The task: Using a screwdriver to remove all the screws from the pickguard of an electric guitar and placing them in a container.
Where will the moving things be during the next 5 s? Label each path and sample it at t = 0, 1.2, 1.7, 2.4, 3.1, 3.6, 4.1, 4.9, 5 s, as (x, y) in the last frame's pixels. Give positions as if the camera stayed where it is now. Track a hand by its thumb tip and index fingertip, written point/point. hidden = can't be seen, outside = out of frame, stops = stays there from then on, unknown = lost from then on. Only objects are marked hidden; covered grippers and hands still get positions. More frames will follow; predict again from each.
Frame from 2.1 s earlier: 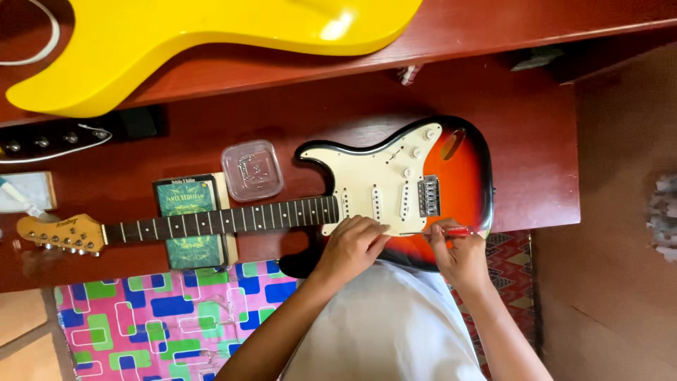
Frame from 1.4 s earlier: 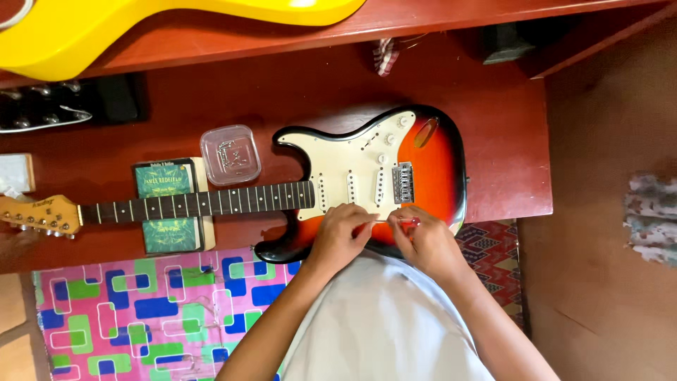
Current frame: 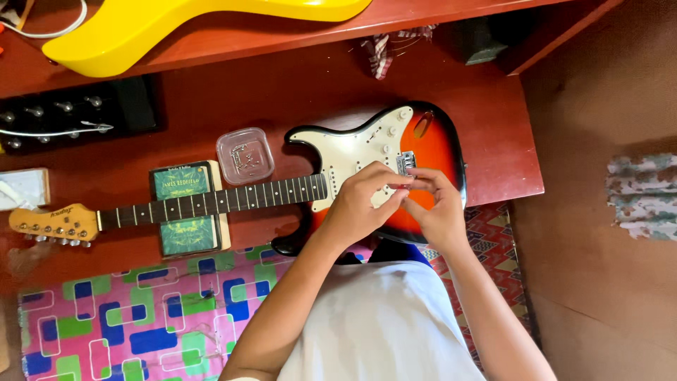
red-handled screwdriver: (403, 185) (409, 193) (408, 189) (399, 206) (353, 120) (341, 122) (340, 120) (325, 112) (323, 109)
left hand: (405, 192)/(411, 184) (408, 199)/(410, 196) (402, 188)/(398, 183) (382, 205)/(380, 206) (253, 157)/(255, 158) (282, 162)/(287, 155) (319, 160)/(320, 152) (312, 105)/(323, 94) (313, 104)/(320, 94)
right hand: (399, 201)/(409, 172) (397, 204)/(409, 178) (404, 196)/(418, 181) (401, 215)/(392, 201) (345, 118)/(348, 117) (335, 118)/(341, 119) (333, 116)/(339, 116) (322, 120)/(325, 112) (321, 121)/(337, 101)

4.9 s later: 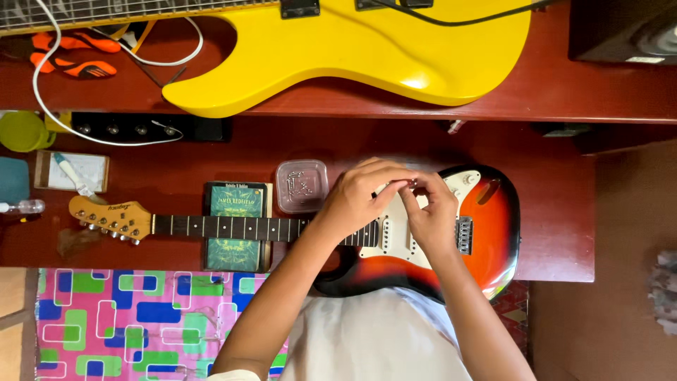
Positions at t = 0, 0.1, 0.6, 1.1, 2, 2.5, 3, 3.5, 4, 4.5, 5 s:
red-handled screwdriver: (409, 184) (408, 180) (404, 182) (403, 183) (407, 180) (408, 179) (415, 187) (412, 183) (423, 190) (426, 186) (437, 170)
left hand: (403, 182)/(418, 176) (404, 181)/(415, 174) (417, 188)/(424, 167) (410, 187)/(415, 178) (418, 190)/(412, 173) (425, 192)/(429, 169) (423, 196)/(430, 179) (419, 194)/(424, 179) (383, 189)/(384, 188) (385, 186)/(382, 184) (381, 191)/(379, 186)
right hand: (399, 184)/(404, 178) (398, 184)/(419, 169) (405, 189)/(409, 168) (401, 191)/(417, 161) (396, 186)/(409, 175) (399, 186)/(408, 177) (411, 192)/(425, 165) (406, 191)/(413, 177) (424, 196)/(417, 190) (422, 190)/(417, 179) (436, 170)/(434, 161)

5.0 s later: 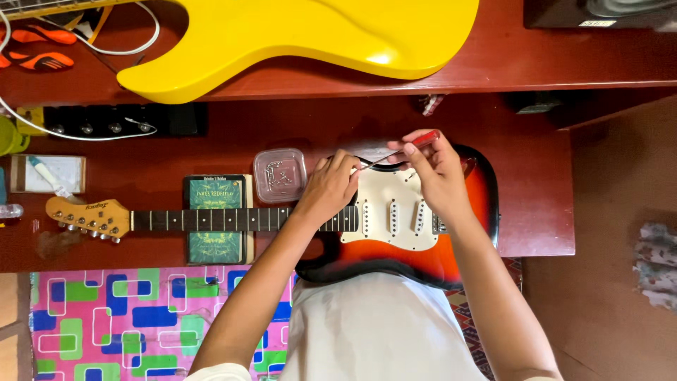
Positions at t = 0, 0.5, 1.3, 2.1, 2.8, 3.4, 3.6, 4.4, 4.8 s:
red-handled screwdriver: (408, 147) (460, 180) (458, 186) (466, 165) (467, 161) stops
left hand: (359, 174)/(357, 169) (288, 183)/(283, 180) (278, 184)/(280, 187) (354, 191)/(355, 191) (397, 194)/(399, 192) (396, 193)/(397, 190) (395, 193)/(396, 190) (396, 194)/(398, 191) (423, 167)/(426, 165)
right hand: (407, 146)/(405, 138) (467, 176)/(467, 169) (465, 184)/(465, 178) (469, 163)/(467, 162) (467, 159)/(465, 160) (465, 156)/(464, 156) stops

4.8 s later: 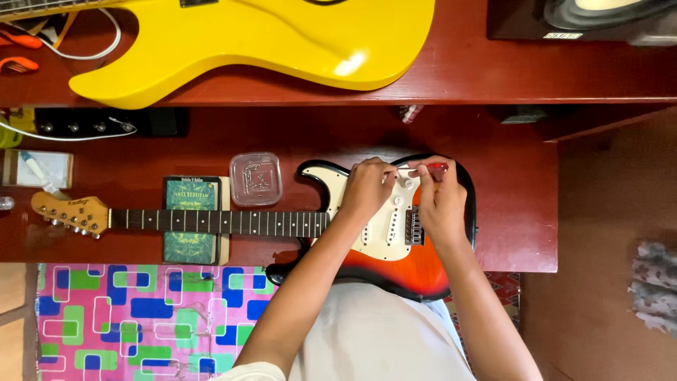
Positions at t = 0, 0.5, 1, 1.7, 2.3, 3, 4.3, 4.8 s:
left hand: (394, 175)/(397, 173) (395, 173)/(397, 175) (392, 173)/(393, 177) (392, 172)/(393, 176) (392, 174)/(393, 176) (400, 160)/(418, 141) (422, 178)/(430, 160) (425, 176)/(428, 165)
right hand: (425, 166)/(423, 165) (429, 162)/(425, 162) (426, 158)/(424, 158) (426, 155)/(423, 156) (429, 154)/(425, 153) (418, 165)/(413, 158) (416, 176)/(415, 152) (417, 174)/(415, 149)

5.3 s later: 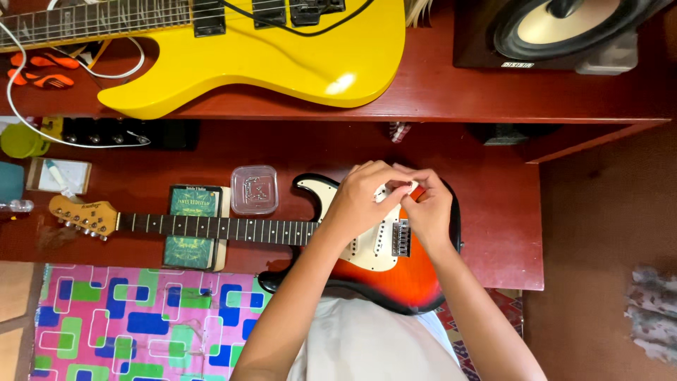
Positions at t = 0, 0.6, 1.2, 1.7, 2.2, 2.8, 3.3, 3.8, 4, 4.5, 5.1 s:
red-handled screwdriver: (396, 184) (392, 179) (393, 186) (398, 183) (411, 181) (422, 194) (458, 196) (364, 240) (345, 249) (334, 264) (367, 268)
left hand: (407, 189)/(412, 182) (399, 188)/(399, 173) (396, 194)/(398, 185) (394, 183)/(395, 174) (386, 183)/(392, 181) (387, 188)/(387, 188) (379, 191)/(377, 189) (255, 189)/(252, 189) (255, 193)/(254, 192) (272, 215)/(276, 214) (339, 262)/(339, 265)
right hand: (399, 189)/(404, 179) (394, 189)/(400, 175) (397, 193)/(407, 176) (392, 189)/(401, 172) (412, 187)/(407, 176) (421, 198)/(421, 187) (466, 196)/(466, 185) (373, 234)/(368, 232) (354, 246)/(351, 242) (339, 257)/(338, 258) (370, 263)/(367, 268)

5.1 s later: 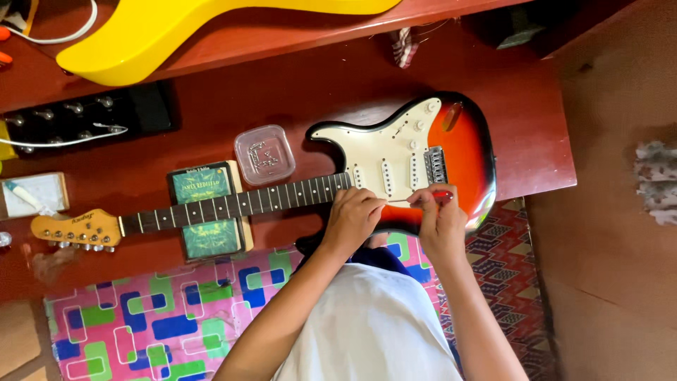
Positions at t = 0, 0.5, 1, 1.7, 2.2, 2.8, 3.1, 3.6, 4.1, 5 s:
red-handled screwdriver: (425, 198) (425, 194) (422, 196) (415, 199) (413, 202) (408, 200) (420, 200) (407, 197) (419, 193) (415, 195)
left hand: (382, 204)/(384, 207) (384, 207)/(387, 207) (386, 206)/(389, 206) (383, 211)/(389, 211) (419, 209)/(430, 204) (437, 203)/(423, 199) (427, 208)/(420, 200) (426, 197)/(423, 183) (420, 198)/(428, 194) (413, 203)/(411, 197)
right hand: (428, 192)/(424, 198) (422, 190)/(418, 194) (416, 193)/(415, 195) (406, 201)/(407, 201) (406, 205)/(418, 191) (407, 204)/(409, 194) (405, 211)/(407, 193) (401, 206)/(402, 192) (402, 209)/(410, 186) (410, 210)/(416, 190)

